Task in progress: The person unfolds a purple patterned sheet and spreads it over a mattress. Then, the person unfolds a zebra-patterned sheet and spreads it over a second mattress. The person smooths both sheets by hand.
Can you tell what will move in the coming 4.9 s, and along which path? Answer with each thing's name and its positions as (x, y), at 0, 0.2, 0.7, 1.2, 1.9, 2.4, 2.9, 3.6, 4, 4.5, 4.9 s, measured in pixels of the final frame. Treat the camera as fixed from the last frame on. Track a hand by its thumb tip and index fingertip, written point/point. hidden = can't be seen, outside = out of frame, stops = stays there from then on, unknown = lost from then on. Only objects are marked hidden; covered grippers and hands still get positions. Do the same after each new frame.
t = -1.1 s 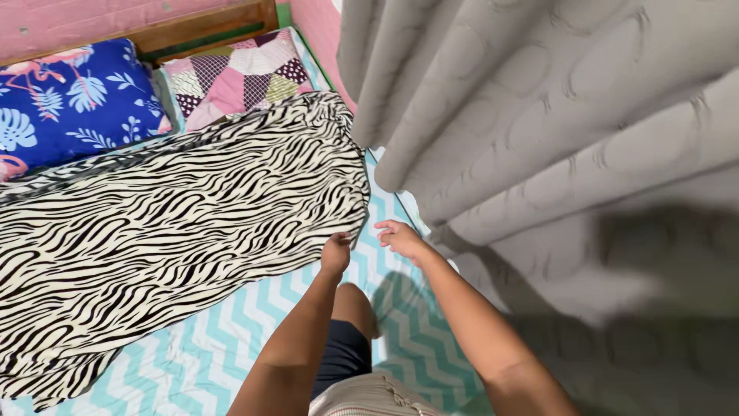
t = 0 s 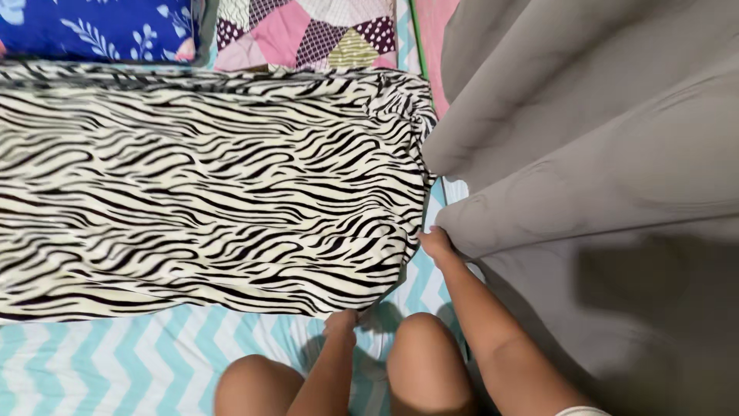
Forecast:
zebra-patterned sheet: (196, 194) (215, 196) (220, 187) (234, 191) (238, 203) (210, 194) stops
left hand: (358, 305)/(346, 309) (356, 298)/(337, 308) (330, 261)/(341, 246) (382, 303)/(396, 315) (390, 325)/(400, 327) (393, 300)/(398, 313) (283, 328)/(297, 324) outside outside outside outside
right hand: (416, 232)/(429, 226) (410, 237)/(419, 239) (385, 204)/(408, 212) (420, 212)/(422, 201) (431, 231)/(431, 219) (401, 246)/(398, 221) (337, 299)/(310, 263) outside outside outside outside

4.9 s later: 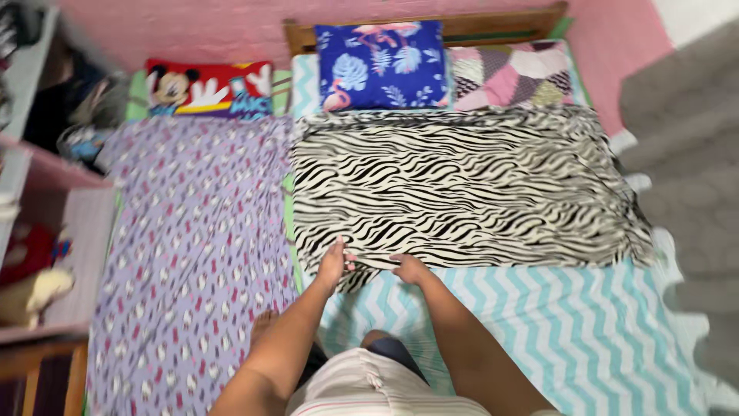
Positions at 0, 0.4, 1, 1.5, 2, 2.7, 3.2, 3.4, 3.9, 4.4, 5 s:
zebra-patterned sheet: (460, 191) (460, 191) (460, 191) (370, 198) (384, 201) (454, 204) stops
left hand: (339, 239)/(349, 247) (328, 245)/(329, 255) (315, 293)/(321, 285) (321, 277)/(329, 276) (294, 296)/(297, 294) (265, 270)/(273, 271) (208, 333)/(214, 319) (175, 380)/(181, 367) outside outside outside
right hand: (392, 271)/(390, 256) (369, 269)/(377, 268) (348, 293)/(352, 291) (348, 292)/(351, 292) (308, 312)/(310, 318) (315, 290)/(321, 288) (305, 330)/(306, 326) (279, 349)/(281, 346) (277, 402)/(280, 391) outside outside

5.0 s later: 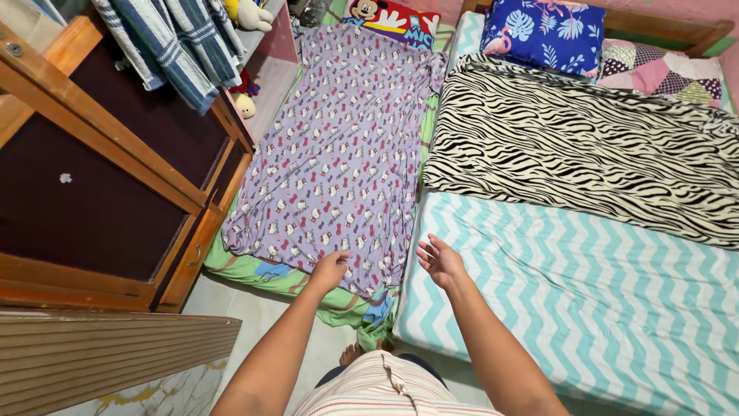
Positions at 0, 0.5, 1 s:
left hand: (343, 264)/(346, 255) (350, 258)/(352, 247) (358, 263)/(363, 249)
right hand: (432, 239)/(428, 235) (446, 242)/(439, 237) (475, 280)/(469, 273)

